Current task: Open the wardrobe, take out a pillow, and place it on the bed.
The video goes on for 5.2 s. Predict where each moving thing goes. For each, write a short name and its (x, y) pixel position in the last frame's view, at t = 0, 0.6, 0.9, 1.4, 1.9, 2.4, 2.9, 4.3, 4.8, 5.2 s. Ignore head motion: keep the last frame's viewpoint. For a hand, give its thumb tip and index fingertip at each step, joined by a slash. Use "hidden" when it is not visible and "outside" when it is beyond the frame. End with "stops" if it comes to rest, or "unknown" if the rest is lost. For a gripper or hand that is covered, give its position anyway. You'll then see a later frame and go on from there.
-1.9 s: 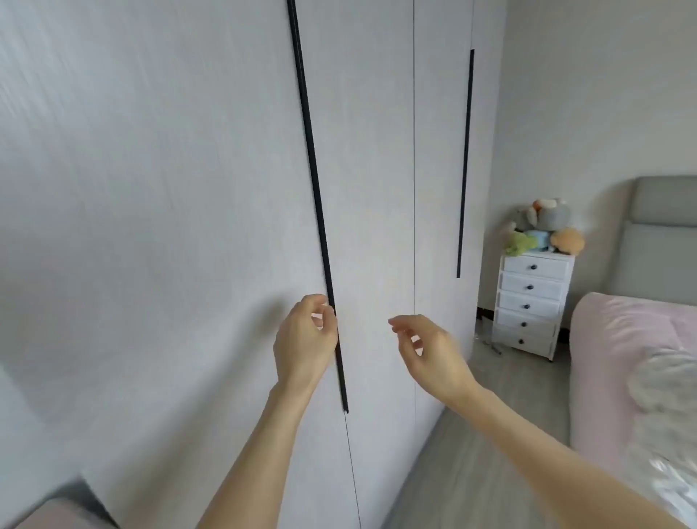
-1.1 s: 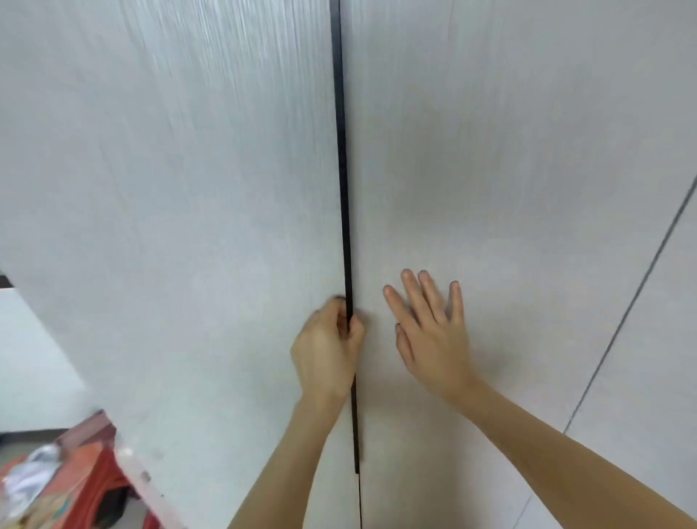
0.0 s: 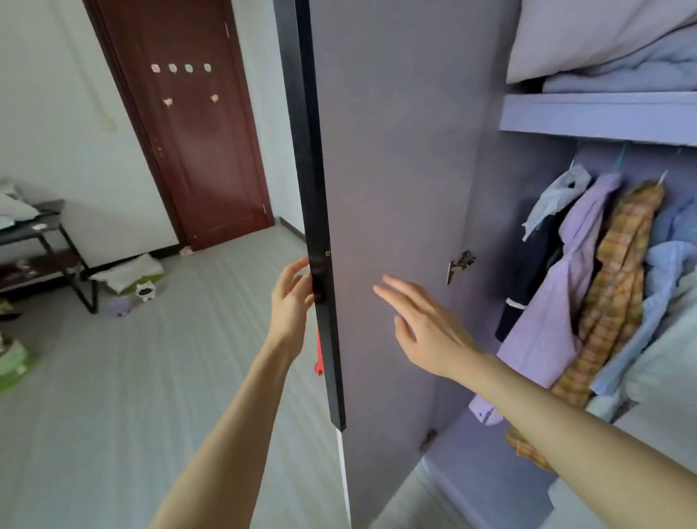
wardrobe door with long black handle: (387, 240) (378, 217) stops
plain pale wardrobe door: (648, 458) (648, 458) outside outside hidden hidden hidden hidden hidden hidden
pale pink pillow with bow: (599, 31) (599, 31) (599, 31) (599, 31) (599, 31) (599, 31) (599, 31) outside outside outside
left hand: (310, 274)/(319, 260) (448, 307)/(447, 284) (542, 318)/(548, 297) (647, 359)/(672, 351) unknown
right hand: (399, 315)/(378, 283) (603, 317)/(599, 308) outside outside unknown

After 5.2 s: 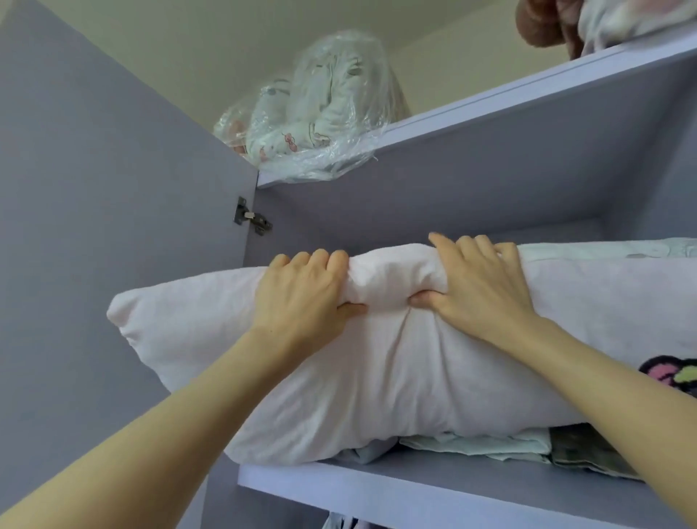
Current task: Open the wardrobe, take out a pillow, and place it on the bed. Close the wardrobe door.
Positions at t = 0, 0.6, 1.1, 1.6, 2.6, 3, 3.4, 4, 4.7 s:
wardrobe door with long black handle: (87, 251) (87, 251) (87, 251) (87, 251) (87, 251) (87, 251) outside outside outside
pale pink pillow with bow: (408, 349) (199, 346) outside hidden hidden hidden hidden hidden hidden
left hand: (366, 299)/(337, 260) (22, 192)/(39, 171) unknown
right hand: (411, 295)/(439, 249) (278, 153)/(253, 148) outside unknown

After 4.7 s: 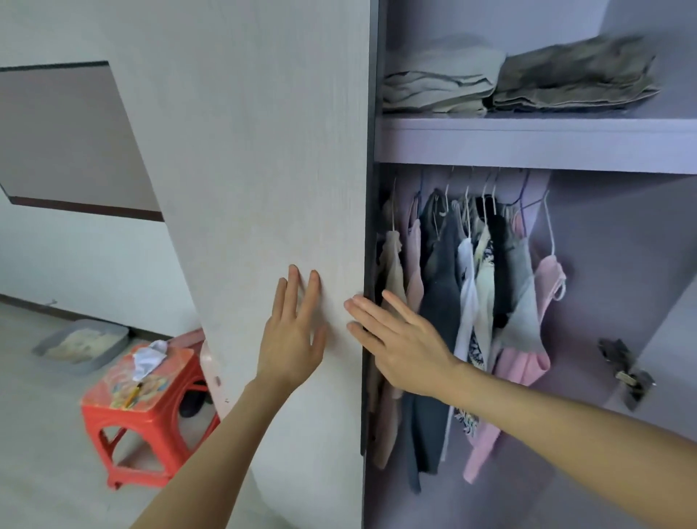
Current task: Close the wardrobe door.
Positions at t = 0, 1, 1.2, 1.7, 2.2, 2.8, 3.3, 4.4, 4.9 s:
wardrobe door with long black handle: (272, 229) (330, 348) (330, 348) (330, 348) (330, 348) (264, 198) (268, 192) (270, 215) (299, 276)
plain pale wardrobe door: (648, 414) (648, 414) (648, 414) outside (521, 330) (529, 264) (537, 240) (522, 260) (522, 260)
left hand: (323, 322)/(311, 270) (539, 497)/(578, 458) outside outside (408, 349)/(423, 314) (383, 268)/(380, 253) (384, 263)/(379, 258) (384, 285)/(372, 244) (235, 407)/(229, 384)
right hand: (376, 340)/(355, 313) outside unknown

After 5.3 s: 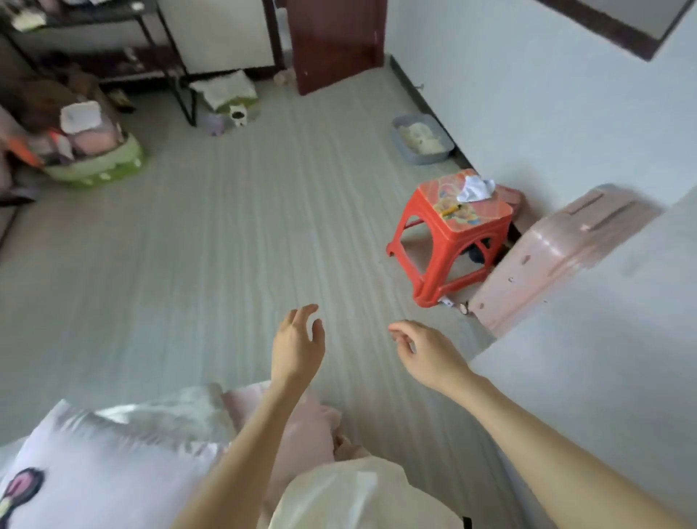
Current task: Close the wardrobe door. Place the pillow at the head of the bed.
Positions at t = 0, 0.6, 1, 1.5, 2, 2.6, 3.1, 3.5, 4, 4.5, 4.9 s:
pale pink pillow with bow: (98, 480) (98, 480) (98, 480) (98, 480) outside outside (107, 227) (141, 175) outside outside outside
left hand: (315, 317)/(314, 303) (16, 504)/(2, 498) outside outside outside outside (77, 222)/(73, 250) (113, 171)/(97, 179) outside outside outside
right hand: (399, 336)/(389, 326) (116, 412)/(103, 422) (10, 494)/outside outside outside outside (126, 210)/(124, 220) (139, 149)/(137, 159) (31, 160)/(34, 162) outside outside

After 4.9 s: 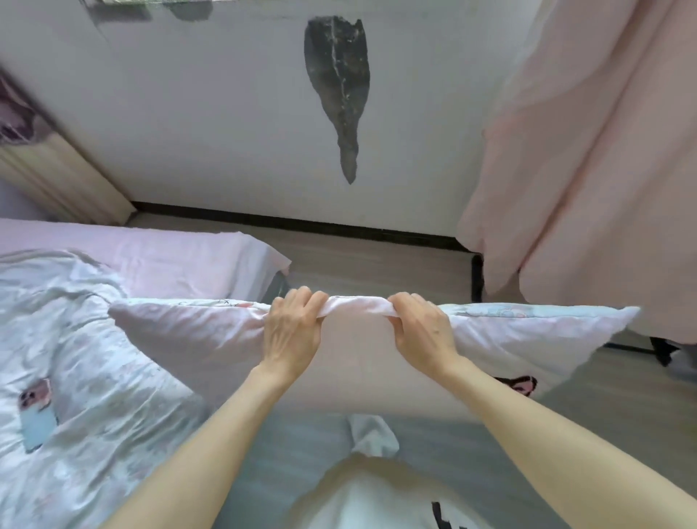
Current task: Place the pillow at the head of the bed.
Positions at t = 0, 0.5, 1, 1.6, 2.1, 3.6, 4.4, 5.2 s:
pale pink pillow with bow: (359, 354) (320, 196) (265, 144) (141, 128) (38, 119) outside outside outside
left hand: (303, 323)/(315, 316) (284, 175)/(290, 173) (229, 132)/(231, 123) (96, 108)/(98, 110) outside outside outside outside
right hand: (397, 314)/(398, 315) (347, 165)/(347, 167) (269, 103)/(273, 107) (140, 94)/(131, 93) (26, 84)/(21, 86) outside outside outside

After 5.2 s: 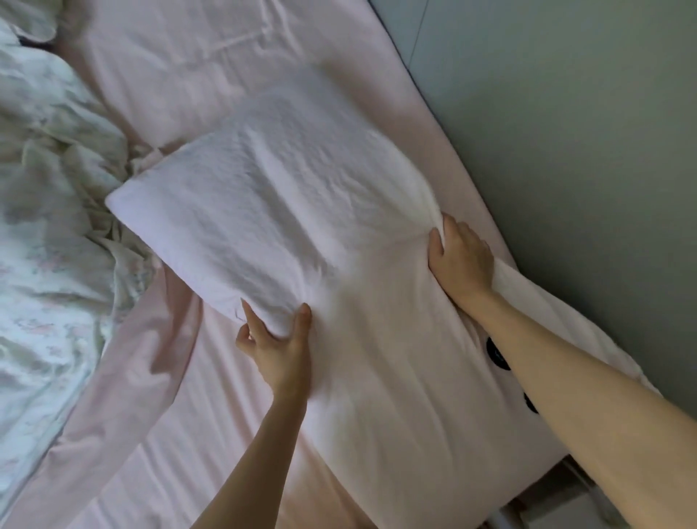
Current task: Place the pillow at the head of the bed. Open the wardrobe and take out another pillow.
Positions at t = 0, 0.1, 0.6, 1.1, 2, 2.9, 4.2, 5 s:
pale pink pillow with bow: (359, 305) (373, 309) (407, 275) (407, 297) (414, 384) hidden hidden hidden
left hand: (306, 306)/(246, 297) (300, 308)/(255, 292) (335, 296)/(283, 281) (362, 404)/(324, 386) (299, 509)/(281, 450) unknown
right hand: (437, 228)/(442, 215) (462, 229)/(460, 230) (512, 266)/(535, 232) (555, 357)/(576, 330) (403, 490)/(404, 430) outside unknown

